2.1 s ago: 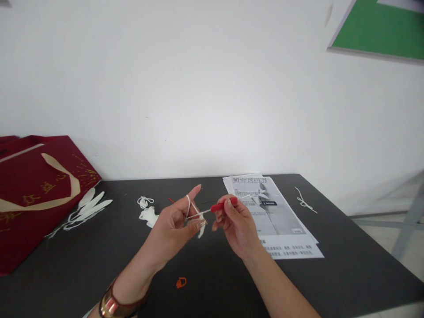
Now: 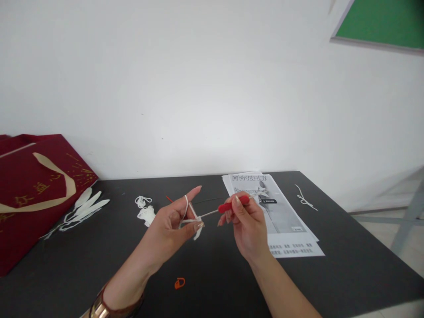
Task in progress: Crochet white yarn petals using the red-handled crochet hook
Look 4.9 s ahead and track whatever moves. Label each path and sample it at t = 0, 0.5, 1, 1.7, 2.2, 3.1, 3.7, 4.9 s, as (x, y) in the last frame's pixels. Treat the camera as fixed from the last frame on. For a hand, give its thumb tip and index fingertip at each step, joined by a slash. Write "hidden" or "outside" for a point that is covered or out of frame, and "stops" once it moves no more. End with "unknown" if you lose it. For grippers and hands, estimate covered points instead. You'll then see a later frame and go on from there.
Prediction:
red-handled crochet hook: (230, 205) (218, 206) (221, 211) (226, 212) (228, 206) (222, 206) (220, 207) (220, 202)
white crocheted petal in progress: (199, 230) (204, 221) (214, 226) (219, 228) (217, 215) (208, 209) (202, 222) (207, 212)
small bundle of white yarn: (147, 216) (147, 216) (147, 216) (169, 233) (150, 217) stops
left hand: (203, 221)/(203, 195) (208, 214)/(205, 190) (201, 226)/(193, 235) (196, 211)/(181, 227) (217, 211)/(223, 183) (206, 207)/(215, 204) (209, 214)/(218, 200) (208, 201)/(202, 178)
right hand: (233, 198)/(229, 203) (219, 200)/(217, 202) (221, 201)/(221, 207) (223, 200)/(228, 210) (228, 195)/(231, 204) (224, 196)/(223, 204) (224, 195)/(224, 204) (206, 215)/(205, 197)

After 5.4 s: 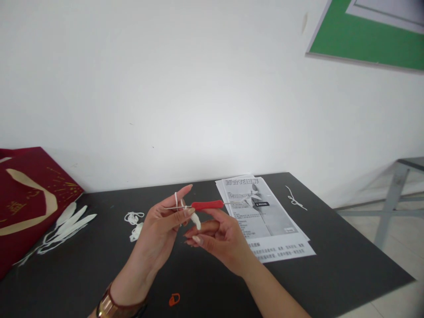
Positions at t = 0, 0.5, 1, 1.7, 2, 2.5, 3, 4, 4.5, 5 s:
red-handled crochet hook: (207, 205) (199, 202) (216, 216) (223, 220) (224, 223) (228, 228) (222, 235) (218, 217) (220, 216) (225, 209)
white crocheted petal in progress: (195, 220) (199, 223) (202, 227) (202, 226) (203, 226) (205, 228) (200, 230) (185, 231) (190, 221) (194, 212)
left hand: (194, 208)/(190, 187) (197, 211)/(198, 210) (200, 213)/(199, 189) (202, 224)/(204, 190) (199, 223)/(202, 188) (200, 229)/(206, 193) (195, 223)/(201, 188) (188, 223)/(198, 191) (188, 223)/(198, 186) (193, 215)/(191, 187)
right hand: (195, 237)/(193, 210) (212, 206)/(197, 219) (212, 209)/(206, 210) (205, 228)/(215, 219) (207, 231)/(217, 224) (207, 235)/(219, 232) (204, 236)/(209, 240) (212, 213)/(210, 214) (215, 213)/(215, 211) (221, 207)/(220, 205)

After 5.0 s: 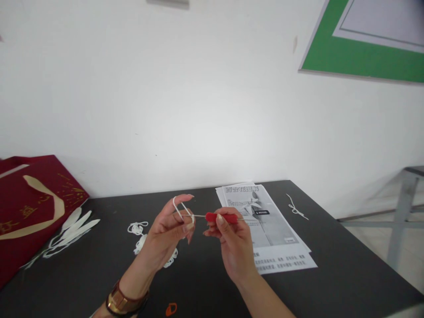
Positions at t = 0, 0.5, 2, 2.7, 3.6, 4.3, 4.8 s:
red-handled crochet hook: (221, 217) (209, 241) (231, 227) (240, 239) (208, 266) (210, 258) (236, 247)
white crocheted petal in progress: (191, 220) (190, 218) (189, 251) (189, 244) (183, 228) (186, 225) (184, 230)
left hand: (191, 223)/(189, 195) (186, 223)/(185, 189) (178, 249)/(200, 207) (181, 243)/(201, 203) (179, 230)/(188, 190) (182, 223)/(177, 188) (180, 229)/(184, 192)
right hand: (218, 215)/(217, 214) (208, 244)/(197, 236) (238, 220)/(231, 227) (244, 241)/(234, 241) (205, 272)/(191, 271) (212, 267)/(199, 256) (226, 247)/(220, 242)

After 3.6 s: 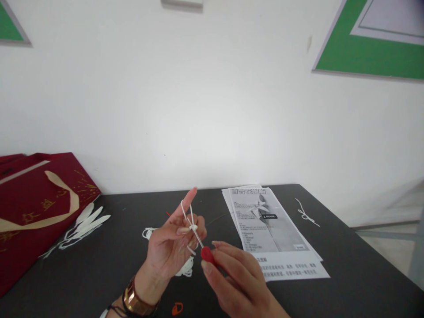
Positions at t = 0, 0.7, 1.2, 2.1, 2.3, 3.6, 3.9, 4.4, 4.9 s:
red-handled crochet hook: (217, 268) (219, 260) (246, 251) (226, 223) (227, 223) (230, 226) (233, 227) (244, 225) (246, 225)
white crocheted petal in progress: (192, 228) (195, 225) (194, 230) (203, 230) (201, 226) (202, 228) (203, 230) (200, 225) (199, 235)
left hand: (188, 230)/(197, 190) (191, 223)/(187, 188) (189, 228)/(193, 193) (199, 227)/(203, 195) (197, 224)/(201, 195) (204, 225)/(199, 193) (204, 228)/(196, 195) (205, 225)/(195, 187) (196, 219)/(198, 194)
right hand: (213, 274)/(201, 272) (220, 270)/(208, 257) (235, 250)/(230, 244) (226, 217)/(221, 218) (228, 217)/(221, 218) (231, 220)/(226, 224) (233, 222)/(228, 225) (245, 220)/(240, 221) (248, 219)/(242, 221)

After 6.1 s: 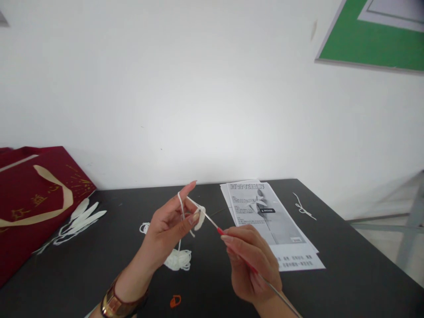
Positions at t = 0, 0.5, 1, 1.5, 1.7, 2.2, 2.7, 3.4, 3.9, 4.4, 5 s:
red-handled crochet hook: (238, 253) (234, 252) (225, 249) (213, 249) (211, 245) (229, 229) (219, 240) (231, 235) (239, 222) (232, 213) (230, 210)
white crocheted petal in progress: (200, 218) (201, 217) (197, 214) (196, 212) (195, 212) (197, 212) (195, 213) (197, 216) (195, 226) (201, 227) (199, 222)
left hand: (196, 214)/(193, 183) (197, 213)/(187, 179) (191, 209)/(175, 173) (189, 209)/(167, 173) (189, 210)/(171, 175) (192, 212)/(163, 172) (191, 216)/(186, 180) (193, 212)/(178, 172) (192, 219)/(189, 179) (195, 220)/(189, 178) (197, 215)/(196, 185)
right hand: (229, 249)/(223, 239) (226, 246)/(219, 238) (221, 253)/(209, 244) (213, 256)/(198, 246) (209, 253)/(196, 245) (222, 230)/(216, 225) (219, 243)/(207, 233) (223, 235)/(216, 228) (236, 222)/(229, 221) (235, 206)/(228, 211) (232, 203)/(226, 207)

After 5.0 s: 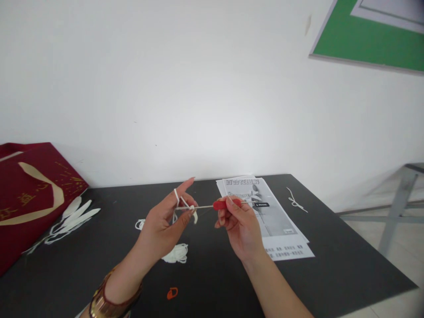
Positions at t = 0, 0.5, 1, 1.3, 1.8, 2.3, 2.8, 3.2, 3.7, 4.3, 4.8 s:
red-handled crochet hook: (226, 204) (222, 205) (221, 206) (221, 207) (221, 206) (213, 229) (207, 229) (216, 222) (227, 213) (231, 214) (234, 215)
white crocheted petal in progress: (195, 216) (198, 217) (194, 221) (191, 221) (200, 217) (190, 222) (192, 220) (186, 224) (180, 221) (177, 226) (176, 228)
left hand: (193, 209)/(192, 180) (200, 207)/(183, 176) (199, 209)/(194, 180) (199, 208)/(190, 178) (201, 206)/(185, 180) (196, 210)/(188, 178) (198, 208)/(190, 179) (193, 212)/(189, 178) (186, 208)/(180, 174) (186, 213)/(181, 175) (186, 216)/(184, 176)
right hand: (228, 197)/(221, 201) (223, 199)/(216, 200) (222, 200)/(216, 202) (222, 201)/(216, 202) (220, 203)/(215, 202) (212, 230)/(201, 223) (207, 238)/(195, 223) (211, 222)/(207, 216) (223, 212)/(220, 209) (229, 214)/(226, 213) (233, 216)/(229, 215)

